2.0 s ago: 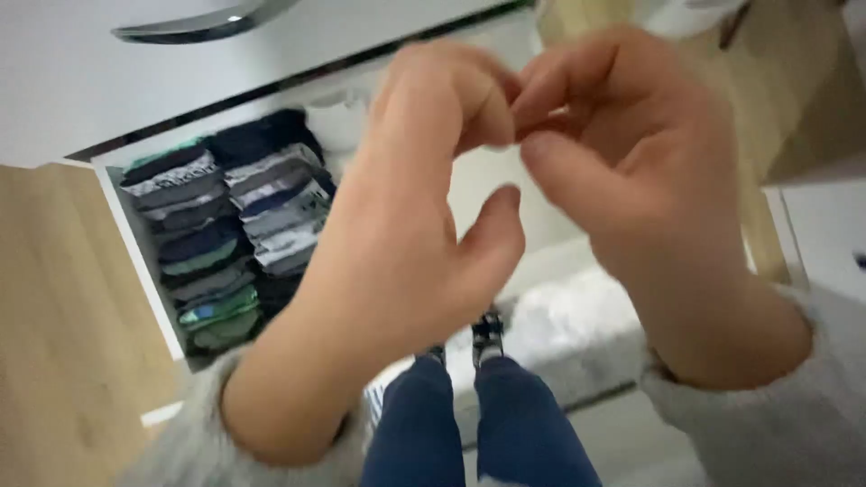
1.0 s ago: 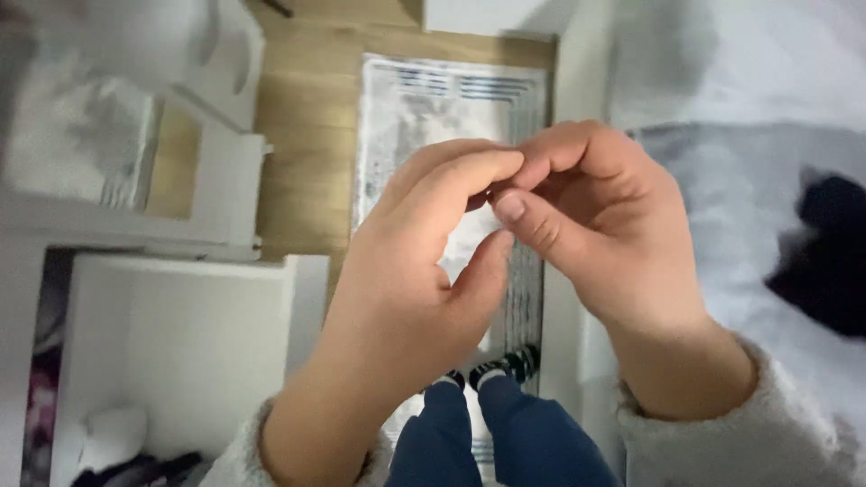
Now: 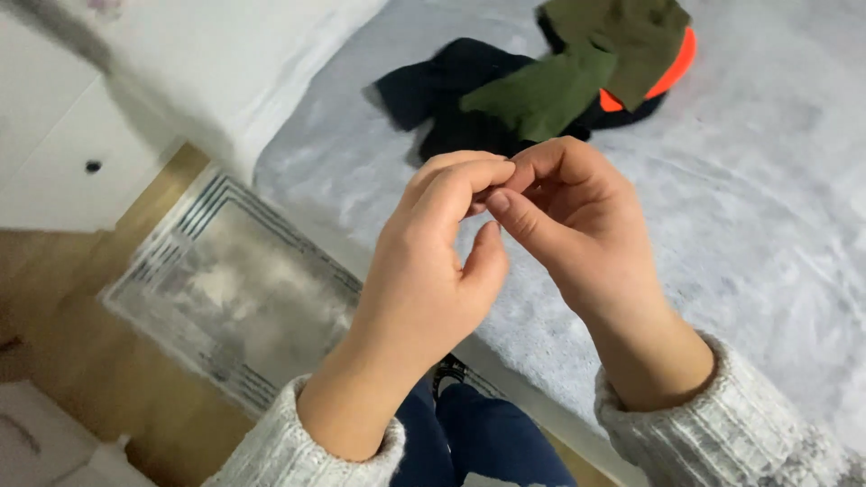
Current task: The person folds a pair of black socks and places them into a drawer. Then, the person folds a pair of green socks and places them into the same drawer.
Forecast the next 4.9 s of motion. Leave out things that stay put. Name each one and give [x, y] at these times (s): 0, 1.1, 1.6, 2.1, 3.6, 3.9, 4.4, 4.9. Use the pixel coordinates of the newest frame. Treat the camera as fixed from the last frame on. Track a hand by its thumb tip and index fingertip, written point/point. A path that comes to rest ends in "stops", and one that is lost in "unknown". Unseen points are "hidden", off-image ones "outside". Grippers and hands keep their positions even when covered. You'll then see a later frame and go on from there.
black sock: [463, 137] [527, 179] [579, 190] [644, 202] [727, 242] [765, 264] [782, 262] [789, 266]
black sock: hidden [506, 192] [540, 232] [685, 242] [731, 283] stops
left hand: [481, 230]/[511, 178] [513, 233]/[512, 221] [587, 196]/[569, 203] [634, 205]/[646, 206] [719, 216]/[721, 213] [718, 252]/[737, 228] [722, 214]/[717, 230] [730, 215]/[710, 223]
right hand: [494, 197]/[509, 193] [524, 195]/[527, 200] [587, 207]/[581, 212] [710, 250]/[714, 239] [775, 271]/[771, 245] [762, 263]/[770, 273] [774, 266]/[767, 272] [793, 264]/[791, 282]

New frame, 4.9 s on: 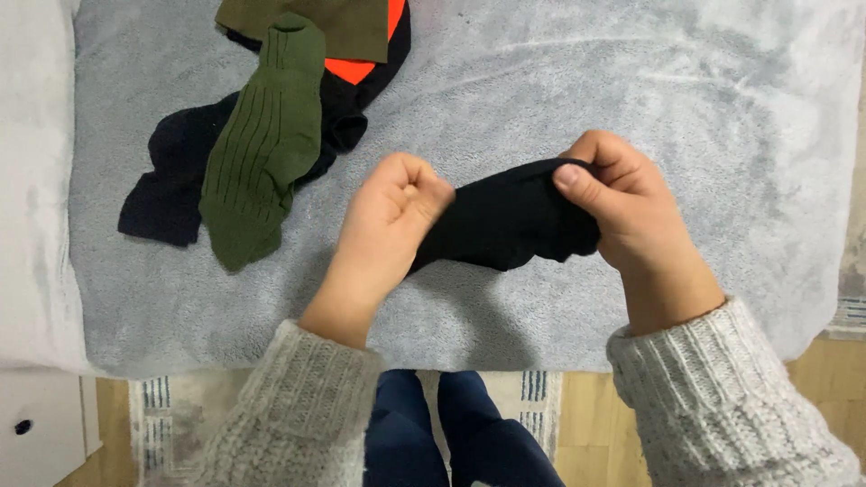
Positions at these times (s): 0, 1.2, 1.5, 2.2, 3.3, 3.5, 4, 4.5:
black sock: [507, 214] [463, 215] [457, 184] [496, 128] [499, 142] [499, 142] [499, 142] [497, 182]
black sock: [498, 239] [498, 239] [498, 239] [498, 239] [444, 234] [415, 221] [418, 162] [418, 162]
left hand: [443, 175]/[437, 192] [351, 145]/[350, 133] [399, 88]/[402, 104] [452, 177]/[438, 177] [365, 209]/[366, 190] [344, 164]/[332, 139] [379, 127]/[358, 99] [485, 272]/[465, 257]
right hand: [553, 168]/[567, 184] [557, 222]/[571, 214] [530, 256]/[540, 245] [483, 178]/[488, 184] [535, 300]/[536, 287] [505, 295]/[524, 295] [487, 238]/[489, 243] [487, 285]/[486, 263]

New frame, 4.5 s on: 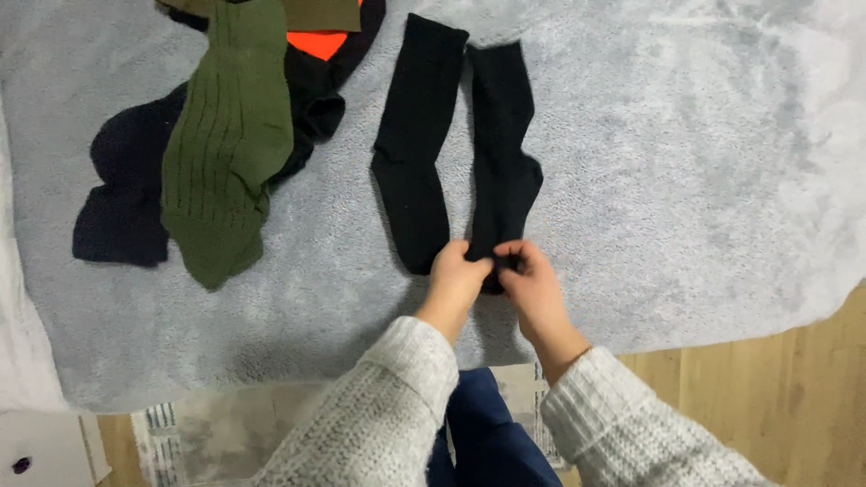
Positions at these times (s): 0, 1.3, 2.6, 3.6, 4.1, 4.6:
black sock: [503, 160] [513, 163] [522, 178] [486, 134] stops
black sock: [413, 146] [413, 146] [413, 146] [509, 226] [639, 234] [522, 180]
left hand: [498, 261]/[474, 246] [490, 158]/[483, 160] [497, 255]/[484, 240] [435, 323]/[419, 297] [561, 370]/[534, 345] [502, 293]/[497, 264]
right hand: [501, 275]/[498, 251] [550, 130]/[544, 135] [541, 214]/[560, 174] [557, 193]/[565, 169] [683, 169]/[718, 181] [558, 120]/[569, 134]

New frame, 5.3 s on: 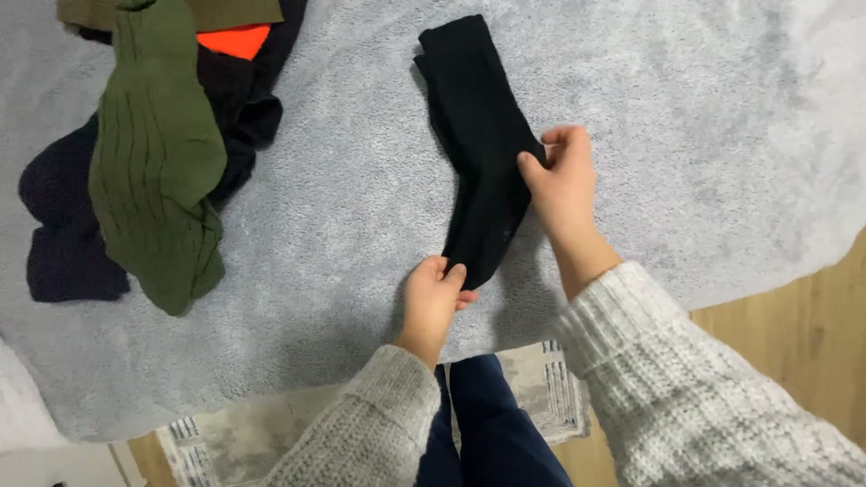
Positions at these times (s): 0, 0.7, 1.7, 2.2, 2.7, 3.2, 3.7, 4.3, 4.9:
black sock: [440, 115] [440, 115] [463, 143] [465, 144] [460, 135] [457, 126] [452, 160] [465, 219] [467, 236]
black sock: [487, 156] [480, 154] [474, 137] [474, 140] [466, 129] [464, 119] [452, 158] [465, 219] [465, 241]
left hand: [461, 268]/[459, 267] [447, 251]/[468, 236] [460, 196]/[445, 199] [468, 235]/[474, 188] [458, 161]/[451, 183] [433, 143]/[434, 152] [459, 151]/[445, 141] [446, 210]/[426, 177] [449, 247]/[443, 227]
right hand: [525, 155]/[547, 142] [493, 260]/[477, 251] [485, 251]/[472, 209] [527, 214]/[492, 192] [497, 144]/[510, 133] [477, 166]/[464, 146] [470, 162]/[464, 143] [501, 200]/[492, 195] [483, 246]/[506, 223]

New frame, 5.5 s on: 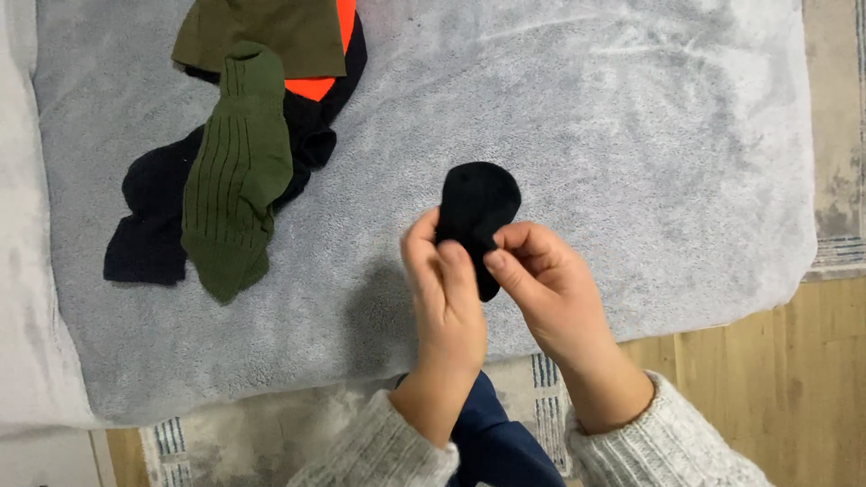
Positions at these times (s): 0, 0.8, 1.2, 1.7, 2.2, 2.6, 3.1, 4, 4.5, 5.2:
black sock: [478, 216] [475, 255] [501, 295] [491, 278] [453, 291] [452, 286] [431, 297] [418, 307] [414, 303] [405, 286]
black sock: [478, 216] [475, 255] [501, 295] [491, 278] [453, 291] [452, 286] [431, 297] [418, 307] [414, 303] [405, 286]
left hand: [443, 244]/[433, 214] [434, 239]/[442, 239] [484, 259]/[491, 256] [474, 323]/[477, 255] [421, 326]/[395, 282] [397, 297]/[403, 291] [369, 267]/[379, 279] [375, 256]/[350, 266] [349, 198]/[359, 219] [320, 234]/[377, 218]
right hand: [491, 255]/[487, 252] [531, 223]/[526, 231] [515, 203]/[509, 209] [477, 297]/[488, 232] [479, 277]/[483, 203] [480, 280]/[455, 245] [459, 277]/[447, 256] [451, 269]/[448, 262] [459, 254]/[468, 259] [432, 284]/[419, 238]

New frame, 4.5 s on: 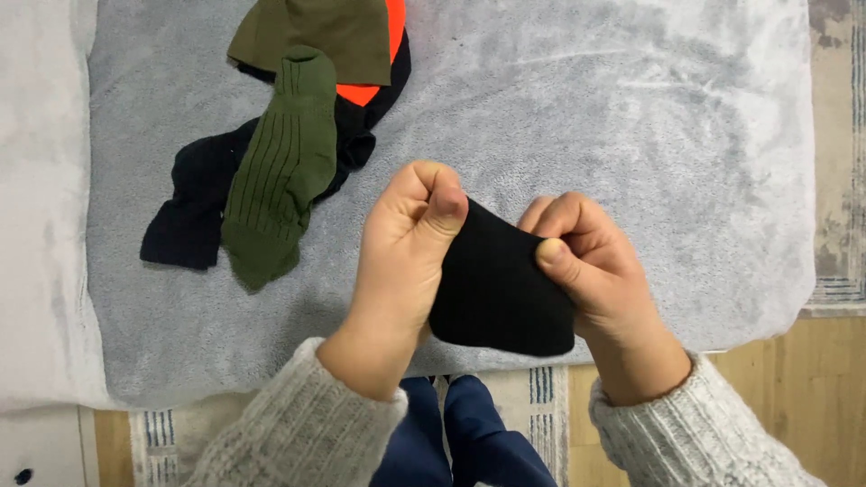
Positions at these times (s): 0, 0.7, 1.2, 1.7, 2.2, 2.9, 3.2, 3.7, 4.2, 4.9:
black sock: [501, 287] [486, 273] [422, 268] [341, 320] outside outside outside outside outside outside
black sock: [501, 287] [486, 273] [422, 268] [341, 320] outside outside outside outside outside outside
left hand: [461, 188]/[452, 209] [440, 216]/[468, 210] [387, 231]/[395, 237] [285, 335]/[311, 295] outside outside outside outside outside outside
right hand: [545, 246]/[546, 253] [507, 274]/[486, 234] [446, 210]/[439, 218] [352, 229]/[355, 238] outside/[151, 484] outside outside outside outside outside

